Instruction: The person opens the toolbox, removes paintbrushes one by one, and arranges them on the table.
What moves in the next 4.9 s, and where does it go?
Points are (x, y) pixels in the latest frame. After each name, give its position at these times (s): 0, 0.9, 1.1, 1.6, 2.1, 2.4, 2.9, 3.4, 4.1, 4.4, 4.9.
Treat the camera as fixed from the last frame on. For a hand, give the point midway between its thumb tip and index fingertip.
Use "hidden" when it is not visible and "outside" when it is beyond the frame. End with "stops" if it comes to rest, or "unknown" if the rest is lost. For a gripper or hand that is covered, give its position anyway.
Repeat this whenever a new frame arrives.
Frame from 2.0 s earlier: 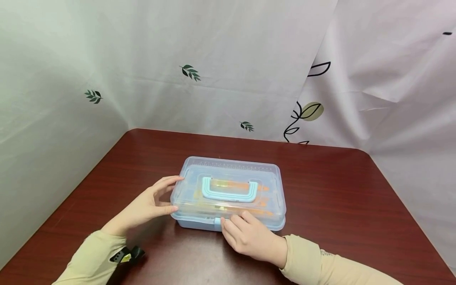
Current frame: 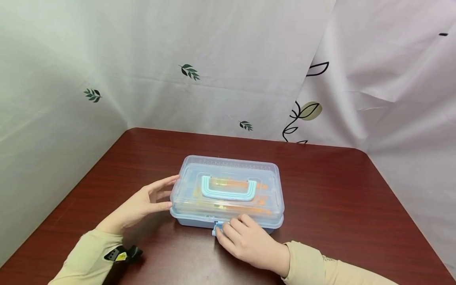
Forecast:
right hand: (217, 236) (215, 250) (215, 251) (217, 251) (221, 249) (220, 249) (222, 245) (263, 198) (273, 204) (269, 207) (267, 208)

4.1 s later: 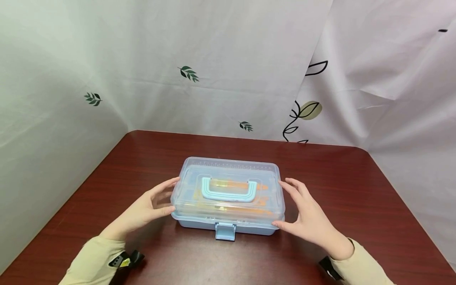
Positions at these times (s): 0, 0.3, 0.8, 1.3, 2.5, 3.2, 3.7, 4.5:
left hand: (173, 195) (176, 197) (180, 203) (181, 205) (176, 198) (174, 195) (173, 184) (176, 160)
right hand: (273, 205) (270, 207) (268, 208) (268, 208) (272, 194) (281, 205) (281, 192) (281, 164)

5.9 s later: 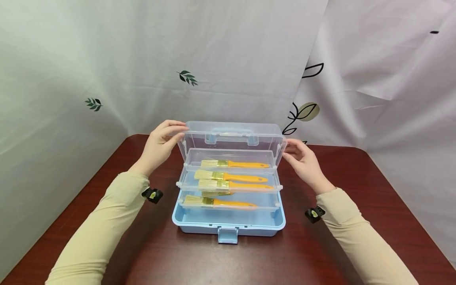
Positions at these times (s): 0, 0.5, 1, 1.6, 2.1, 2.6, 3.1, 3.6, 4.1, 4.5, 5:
left hand: (182, 132) (175, 133) (169, 137) (165, 133) (164, 129) (166, 134) (165, 136) unknown
right hand: (281, 148) (279, 148) (278, 144) (281, 139) (284, 138) (284, 140) (287, 143) (289, 146) (294, 147) (294, 145) (290, 139)

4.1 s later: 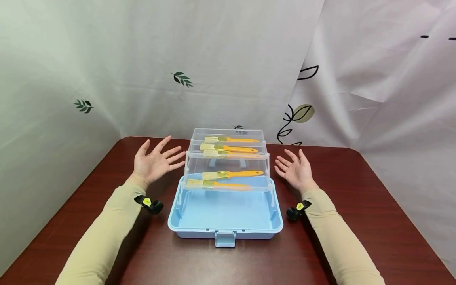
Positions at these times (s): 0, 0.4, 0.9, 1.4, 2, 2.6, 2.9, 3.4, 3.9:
left hand: (156, 135) (167, 141) (182, 158) (186, 165) stops
right hand: (290, 148) (291, 147) (287, 140) (281, 129) (263, 110) (240, 123) (237, 132) (234, 135) (235, 136)

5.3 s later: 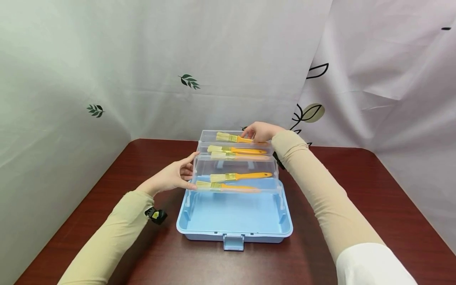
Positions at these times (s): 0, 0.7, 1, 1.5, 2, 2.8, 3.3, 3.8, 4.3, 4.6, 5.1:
orange-handled paintbrush: (242, 139) (241, 137) (240, 134) (243, 123) (242, 118) (247, 124) (258, 142) (269, 156) (288, 162) (295, 163) (307, 164)
right hand: (244, 141) (244, 138) (243, 136) (243, 126) (243, 121) (247, 129) (256, 147) (266, 161) (285, 166) (294, 166) (306, 165)

